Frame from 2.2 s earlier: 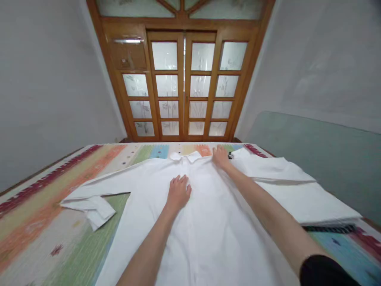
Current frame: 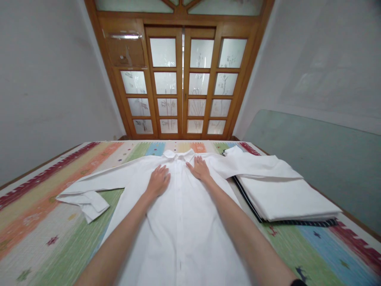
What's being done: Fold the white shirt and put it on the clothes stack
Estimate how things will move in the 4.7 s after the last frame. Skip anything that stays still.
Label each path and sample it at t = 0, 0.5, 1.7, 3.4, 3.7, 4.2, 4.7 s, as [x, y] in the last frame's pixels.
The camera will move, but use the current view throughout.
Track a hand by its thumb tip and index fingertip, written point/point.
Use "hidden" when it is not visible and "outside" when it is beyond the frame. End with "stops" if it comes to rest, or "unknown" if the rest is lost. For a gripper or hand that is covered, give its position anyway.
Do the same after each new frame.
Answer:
white button-up shirt: [180, 211] [180, 211] [178, 199] [179, 205] stops
left hand: [168, 175]/[169, 170] [160, 162]/[160, 165] [159, 156]/[157, 157] [99, 167]/[95, 166] [158, 161]/[160, 161] [185, 170]/[184, 165] [184, 169]/[180, 164]
right hand: [187, 163]/[195, 158] [190, 164]/[193, 165] [187, 166]/[190, 159] [185, 167]/[187, 161] [184, 167]/[187, 160] [197, 161]/[199, 159] [194, 161]/[201, 157]

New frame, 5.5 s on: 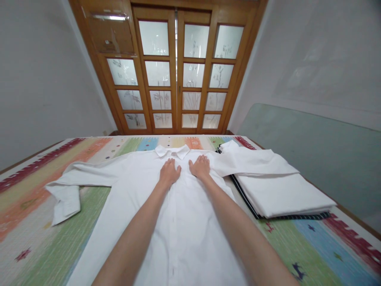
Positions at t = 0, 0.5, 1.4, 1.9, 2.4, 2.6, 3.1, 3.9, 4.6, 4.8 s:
white button-up shirt: [174, 207] [174, 207] [174, 207] [173, 203] [173, 202] [173, 202] [174, 202] [176, 193] [173, 197] [172, 199]
left hand: [178, 167]/[175, 160] [178, 166]/[175, 160] [178, 167]/[178, 163] [182, 168]/[185, 167] [185, 169]/[185, 167] [181, 166]/[182, 159] [179, 150]/[178, 149] [178, 143]/[178, 142] [179, 149]/[180, 146] [181, 149]/[178, 145]
right hand: [191, 161]/[201, 156] [190, 156]/[198, 152] [196, 157]/[199, 146] [197, 152]/[198, 150] [194, 152]/[191, 146] [193, 153]/[188, 146] [198, 154]/[189, 141] [190, 161]/[189, 157] [183, 164]/[191, 156] [185, 164]/[191, 157]

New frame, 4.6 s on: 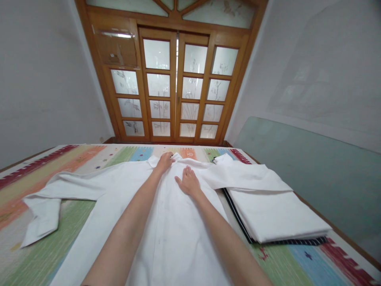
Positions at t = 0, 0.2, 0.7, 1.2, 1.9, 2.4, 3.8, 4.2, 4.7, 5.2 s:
white button-up shirt: [163, 214] [162, 216] [161, 215] [161, 215] [160, 230] [160, 230] [160, 230] [157, 236] stops

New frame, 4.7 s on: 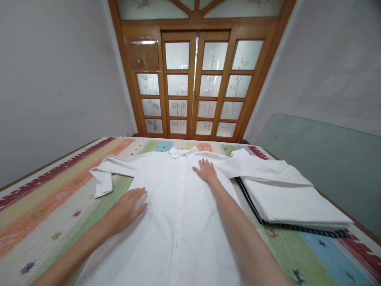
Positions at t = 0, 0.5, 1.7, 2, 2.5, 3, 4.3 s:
white button-up shirt: [179, 208] [179, 208] [182, 196] [182, 194] [181, 196] stops
left hand: [145, 205]/[146, 194] [175, 167]/[176, 164] [180, 158]/[183, 159] [179, 157]/[181, 153] [180, 157]/[182, 153] [179, 154]/[181, 151] [183, 155]/[184, 155]
right hand: [193, 167]/[200, 161] [194, 167]/[200, 161] [186, 160]/[183, 156] [183, 156]/[183, 155] [188, 156]/[187, 155] [186, 156]/[183, 153] [187, 155]/[190, 152]

